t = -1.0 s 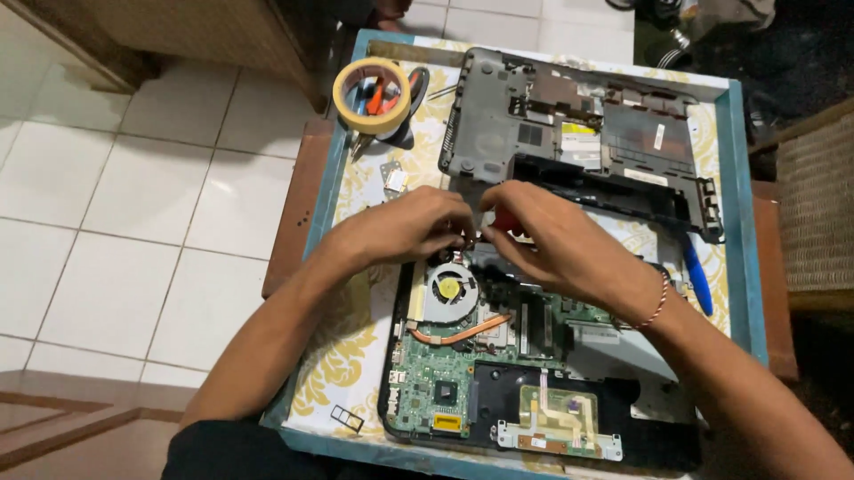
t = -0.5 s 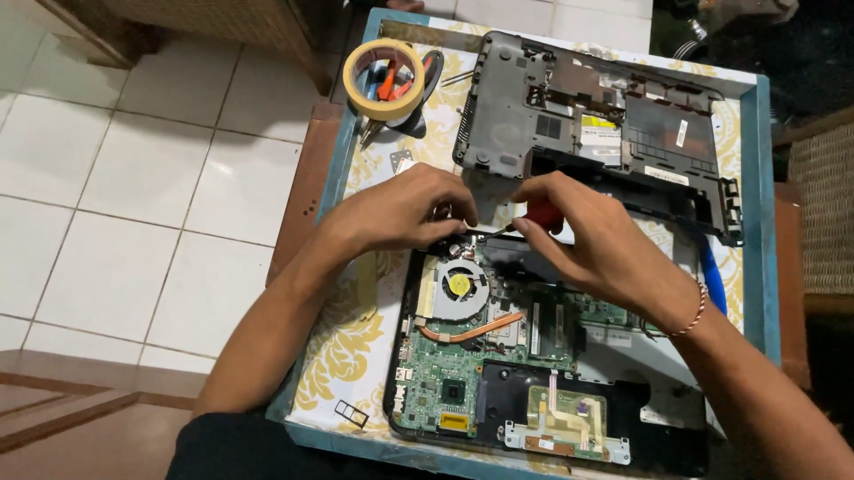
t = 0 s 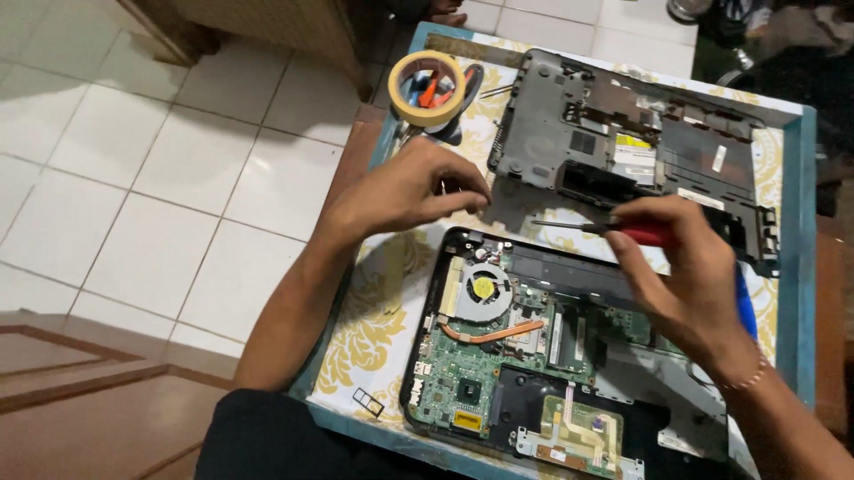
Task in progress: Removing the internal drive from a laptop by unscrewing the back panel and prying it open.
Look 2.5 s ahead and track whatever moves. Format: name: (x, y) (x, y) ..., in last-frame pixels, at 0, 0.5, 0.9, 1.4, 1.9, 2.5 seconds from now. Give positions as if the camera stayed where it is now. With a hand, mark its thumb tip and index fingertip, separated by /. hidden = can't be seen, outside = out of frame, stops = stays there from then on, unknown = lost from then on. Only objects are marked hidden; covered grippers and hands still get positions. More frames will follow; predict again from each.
red-handled screwdriver: (614, 231) (649, 255) (643, 256) (658, 254) (661, 239) (635, 249)
left hand: (489, 203)/(491, 202) (378, 210)/(384, 210) (385, 209)/(388, 206) (483, 257)/(478, 260) (476, 231)/(482, 248) (491, 244)/(487, 248)
right hand: (616, 240)/(627, 211) (654, 262)/(667, 239) (648, 264)/(659, 240) (652, 263)/(672, 251) (670, 258)/(677, 234) (642, 263)/(648, 239)

